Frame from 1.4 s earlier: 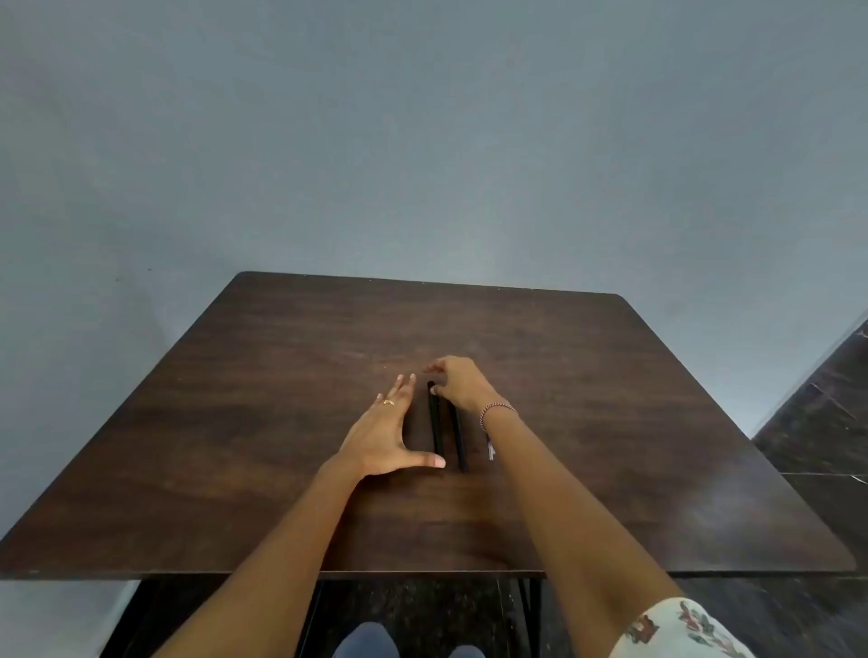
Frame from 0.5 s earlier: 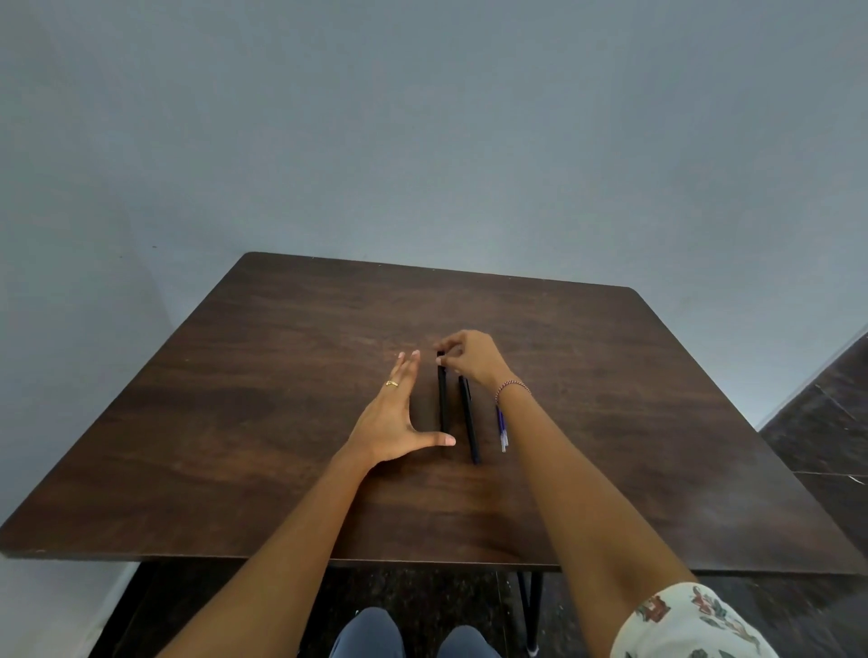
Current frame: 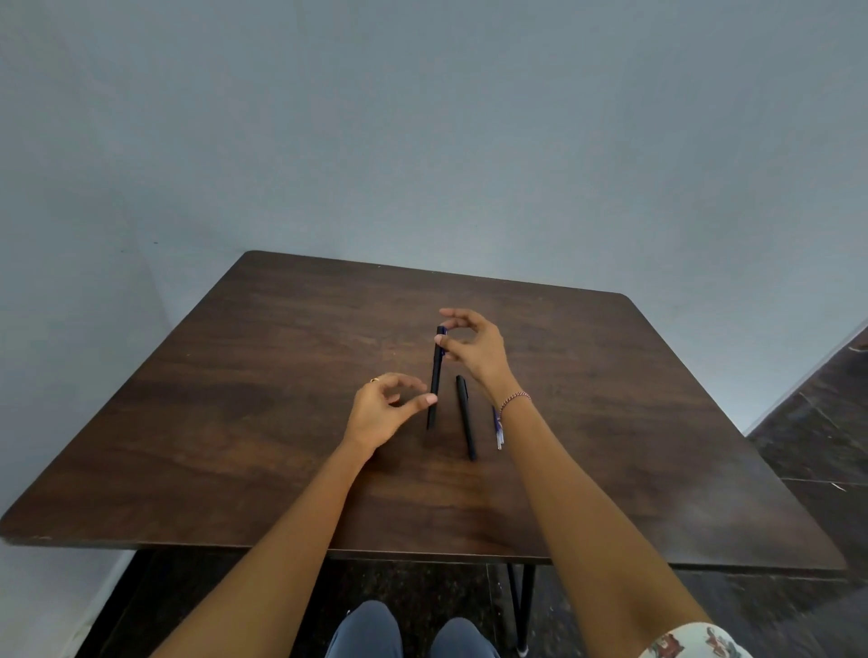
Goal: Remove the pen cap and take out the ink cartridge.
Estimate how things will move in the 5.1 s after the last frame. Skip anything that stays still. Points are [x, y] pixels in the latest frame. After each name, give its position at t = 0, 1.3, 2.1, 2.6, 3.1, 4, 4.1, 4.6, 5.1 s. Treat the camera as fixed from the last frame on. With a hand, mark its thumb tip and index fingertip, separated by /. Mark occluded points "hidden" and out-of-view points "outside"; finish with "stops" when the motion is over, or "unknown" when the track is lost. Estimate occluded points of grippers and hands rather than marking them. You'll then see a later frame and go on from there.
black pen barrel: [434, 389] [419, 423] [421, 417] [415, 422] [417, 414] [406, 408] [406, 409] [414, 420] [414, 416]
black pen cap with blue clip: [439, 343] [404, 362] [416, 361] [412, 358] [411, 356] [364, 346] [364, 346] [391, 354] [400, 375]
black and blue pen tip section: hidden hidden hidden hidden hidden [386, 372] [387, 373] [412, 360] [430, 360]
left hand: [436, 397]/[426, 387] [394, 374]/[407, 373] [418, 377]/[430, 364] [418, 373]/[422, 350] [399, 367]/[408, 365] [367, 356]/[366, 356] [367, 357]/[366, 356] [390, 366]/[389, 364] [403, 382]/[392, 383]
right hand: [438, 339]/[442, 314] [407, 397]/[396, 404] [413, 394]/[403, 387] [404, 396]/[395, 414] [409, 395]/[402, 400] [397, 398]/[393, 403] [397, 398]/[392, 404] [404, 394]/[398, 395] [410, 389]/[405, 392]

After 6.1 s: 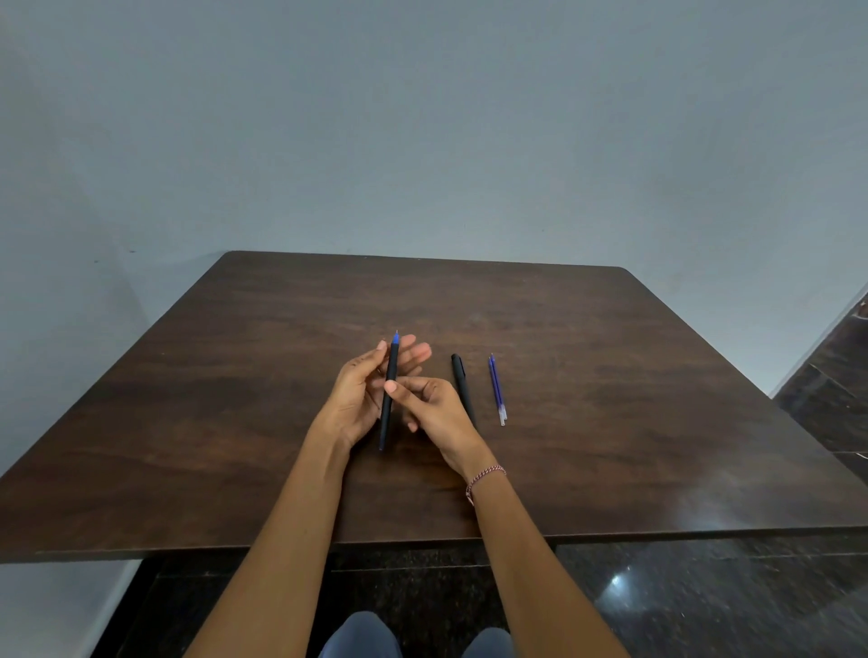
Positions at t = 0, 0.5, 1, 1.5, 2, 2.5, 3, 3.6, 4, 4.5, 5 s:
left hand: [386, 345]/[414, 343] [382, 340]/[405, 342] [391, 346]/[400, 333] [386, 348]/[399, 331] [395, 350]/[400, 332] [394, 352]/[401, 334] [386, 367]/[400, 336] [398, 354]/[401, 335] [396, 355]/[407, 337] [397, 353]/[408, 337] [393, 350]/[403, 331]

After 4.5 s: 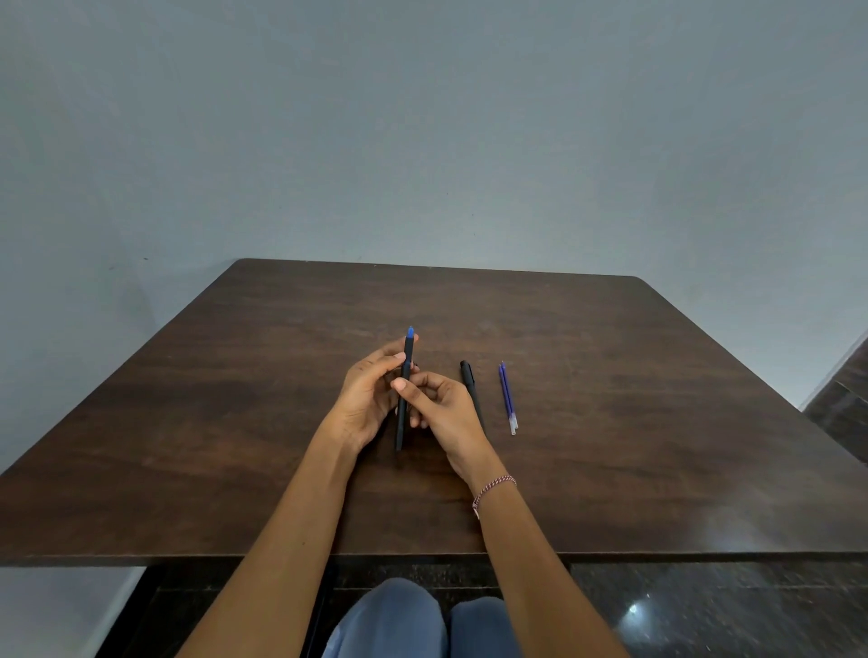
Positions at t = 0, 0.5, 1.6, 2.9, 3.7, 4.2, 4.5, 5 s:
black and blue pen tip section: [410, 343] [409, 343] [393, 347] [341, 340] [387, 377] [383, 387] stops
blue ink cartridge: hidden hidden hidden [394, 358] [416, 343] [408, 343] [405, 341] [392, 345]
left hand: [404, 357]/[416, 341] [400, 354]/[411, 335] [390, 347]/[400, 336] [351, 343]/[338, 335] [391, 367]/[378, 362] [396, 345]/[406, 348] [397, 346]/[408, 352] [389, 345]/[391, 351]
right hand: [393, 382]/[393, 390] [393, 382]/[396, 391] [389, 391]/[396, 370] [390, 392]/[399, 373] [405, 376]/[416, 361] [400, 379]/[412, 356] [402, 381]/[414, 358] [395, 384]/[401, 367]

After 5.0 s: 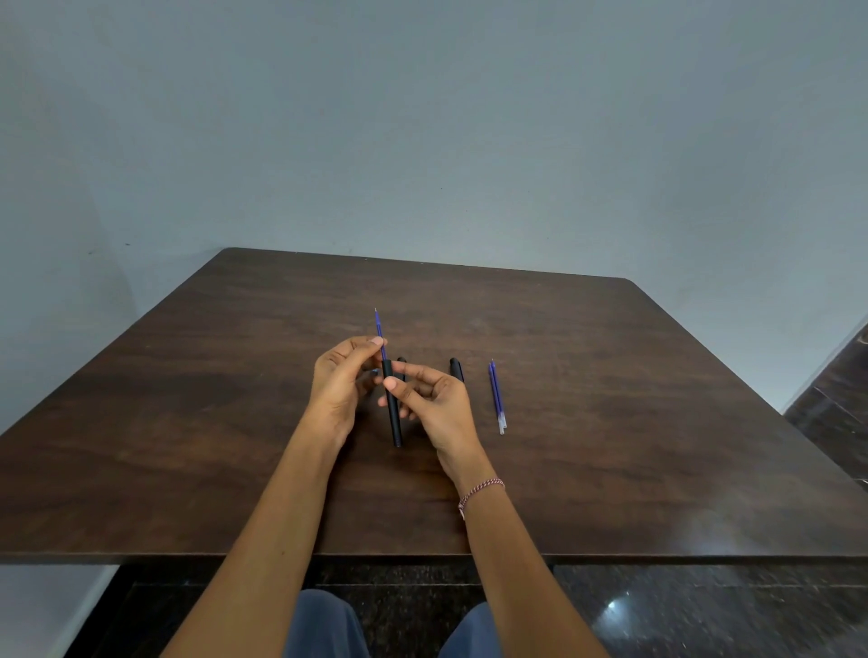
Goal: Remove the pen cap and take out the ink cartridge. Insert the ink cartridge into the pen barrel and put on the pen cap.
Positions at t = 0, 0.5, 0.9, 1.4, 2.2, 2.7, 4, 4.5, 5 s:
black pen barrel: [392, 404] [389, 411] [391, 413] [395, 407] [395, 404] [396, 401] [414, 369] [424, 377] [424, 377]
blue ink cartridge: [381, 341] [363, 348] [322, 343] [320, 336] [292, 397] stops
left hand: [378, 341]/[380, 347] [352, 332]/[352, 334] [301, 330]/[300, 331] [319, 338]/[315, 340] [306, 374]/[294, 378] [301, 361]/[281, 379] [420, 383]/[411, 358] [431, 396]/[422, 374] [431, 395]/[422, 371]
right hand: [383, 380]/[389, 363] [377, 390]/[379, 373] [375, 392]/[376, 373] [382, 387]/[383, 368] [385, 383]/[385, 366] [387, 380]/[389, 362] [514, 349]/[518, 340] [497, 385]/[508, 388] [517, 390]/[513, 385]

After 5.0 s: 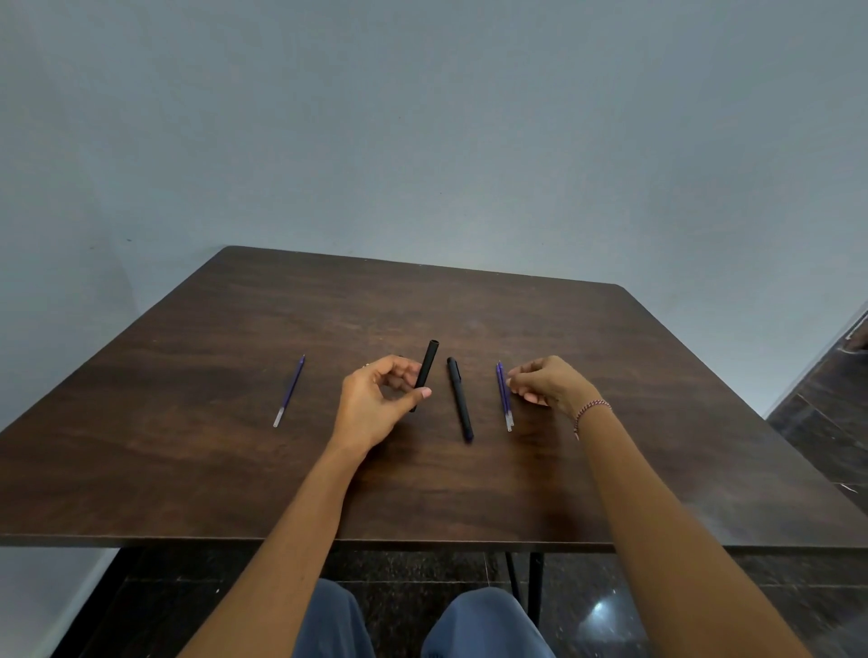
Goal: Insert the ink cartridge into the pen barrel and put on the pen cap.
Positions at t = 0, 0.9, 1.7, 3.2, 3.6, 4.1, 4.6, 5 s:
black pen barrel: [423, 374] [422, 373] [423, 373] [380, 353] [359, 347] [361, 346] [420, 369] [435, 387]
black and blue pen tip section: [371, 380] [371, 380] [371, 380] [371, 380] [371, 380] [379, 379] [508, 338] [511, 333]
blue ink cartridge: [507, 395] [517, 398] [500, 336] [395, 310] [364, 300] [355, 297] [447, 333] [473, 357]
blue ink cartridge: [503, 397] [472, 398] stops
left hand: [430, 392]/[422, 369] [428, 391]/[420, 368] [427, 392]/[421, 372] [387, 366]/[374, 350] [370, 361]/[354, 345] [374, 362]/[359, 347] [418, 391]/[413, 370] [432, 407]/[432, 384]
right hand: [511, 389]/[508, 385] [514, 386]/[521, 380] [505, 322]/[501, 322] [445, 296]/[431, 301] [372, 354]/[375, 352] [375, 363]/[383, 365] [507, 333]/[525, 314] [513, 334]/[529, 321]

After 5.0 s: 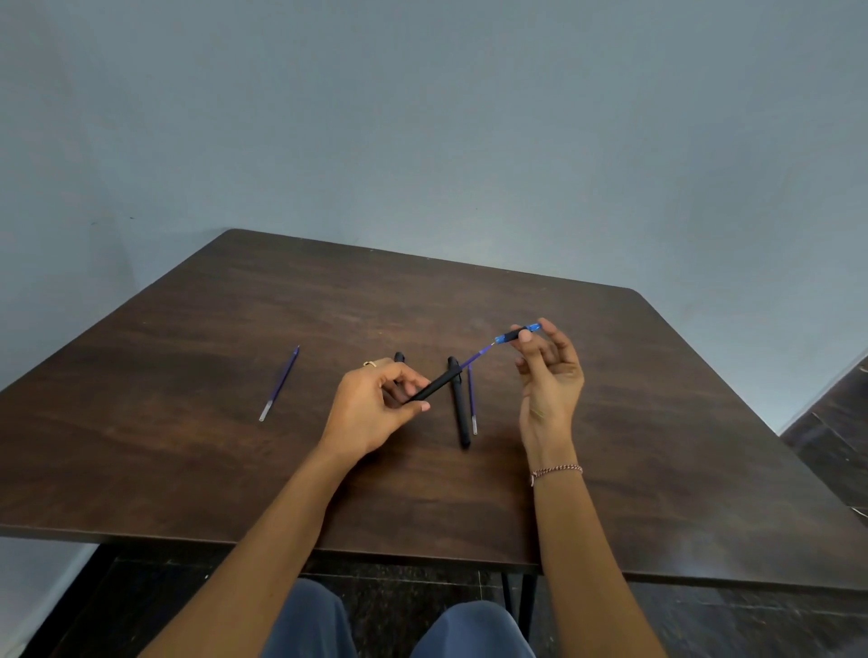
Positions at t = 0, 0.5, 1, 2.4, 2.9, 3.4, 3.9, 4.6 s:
black and blue pen tip section: [517, 334] [511, 335] [496, 340] [476, 353] stops
right hand: [519, 335]/[537, 322] [510, 336]/[528, 321] [496, 341]/[510, 321] [469, 354]/[474, 343] [479, 353]/[487, 321] stops

